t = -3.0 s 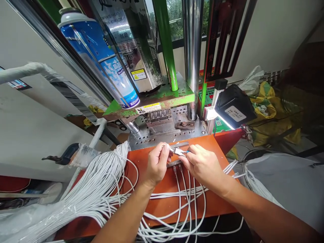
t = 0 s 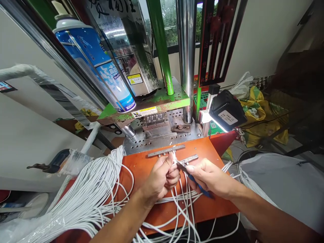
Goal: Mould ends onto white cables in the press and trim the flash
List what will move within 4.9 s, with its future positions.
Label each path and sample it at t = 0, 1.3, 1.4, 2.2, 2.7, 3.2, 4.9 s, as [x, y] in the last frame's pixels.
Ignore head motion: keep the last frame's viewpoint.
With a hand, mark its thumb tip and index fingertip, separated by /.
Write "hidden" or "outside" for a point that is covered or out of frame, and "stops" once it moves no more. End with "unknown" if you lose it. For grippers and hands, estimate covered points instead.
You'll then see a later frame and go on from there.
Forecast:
blue-handled cutters: [191, 177] [203, 195] [214, 211] [211, 186] [241, 238] [218, 192] hidden
white cable with moulded end: [175, 162] [182, 169] [186, 177] [187, 168] [198, 187] [192, 170] [198, 191]
left hand: [174, 153]/[169, 171] [185, 162]/[177, 184] [190, 173]/[178, 197] [202, 182]/[200, 194] [214, 196]/[203, 217] [203, 182]/[201, 196] [211, 201]/[208, 204]
right hand: [186, 167]/[202, 189] [201, 180]/[212, 211] [213, 193]/[223, 225] [212, 194]/[216, 205] [239, 214]/outside [220, 201]/[220, 212] unknown

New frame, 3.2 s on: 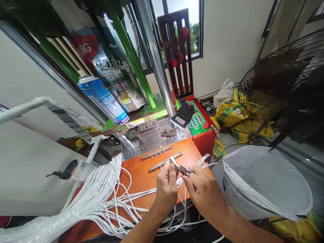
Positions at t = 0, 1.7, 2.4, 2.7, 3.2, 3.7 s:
blue-handled cutters: [186, 171] hidden [286, 191] [279, 233] [210, 165] [179, 144]
white cable with moulded end: [174, 163] [178, 177] [229, 201] [236, 214] outside outside
left hand: [174, 164]/[176, 176] [177, 174]/[179, 180] [240, 211]/[236, 209] [250, 229]/[256, 230] outside [193, 183]/[194, 183]

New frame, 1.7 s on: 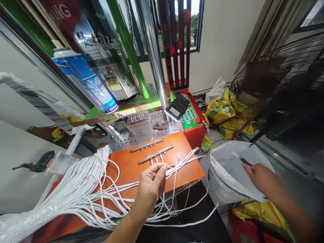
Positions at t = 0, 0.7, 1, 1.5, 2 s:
blue-handled cutters: hidden [262, 180] [255, 213] [201, 158] [172, 138]
white cable with moulded end: [170, 169] [215, 190] [220, 201] outside [203, 229]
left hand: [169, 165]/[171, 171] [225, 197]/[221, 196] [232, 212]/[236, 213] outside [184, 174]/[184, 174]

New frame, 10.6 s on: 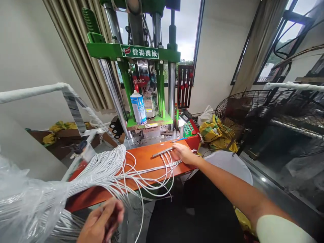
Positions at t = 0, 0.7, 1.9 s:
set of white cables with plugs: [168, 170] [165, 184] [164, 181]
right hand: [174, 152]/[172, 147] [173, 151]/[174, 152] [174, 150]/[174, 154]

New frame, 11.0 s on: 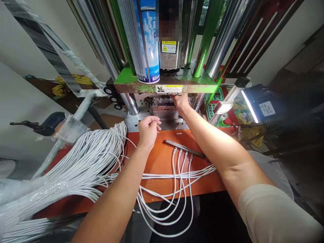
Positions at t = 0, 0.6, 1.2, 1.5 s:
left hand: [157, 124]/[160, 120] [144, 118]/[145, 114] [142, 117]/[141, 114] [142, 117]/[141, 114]

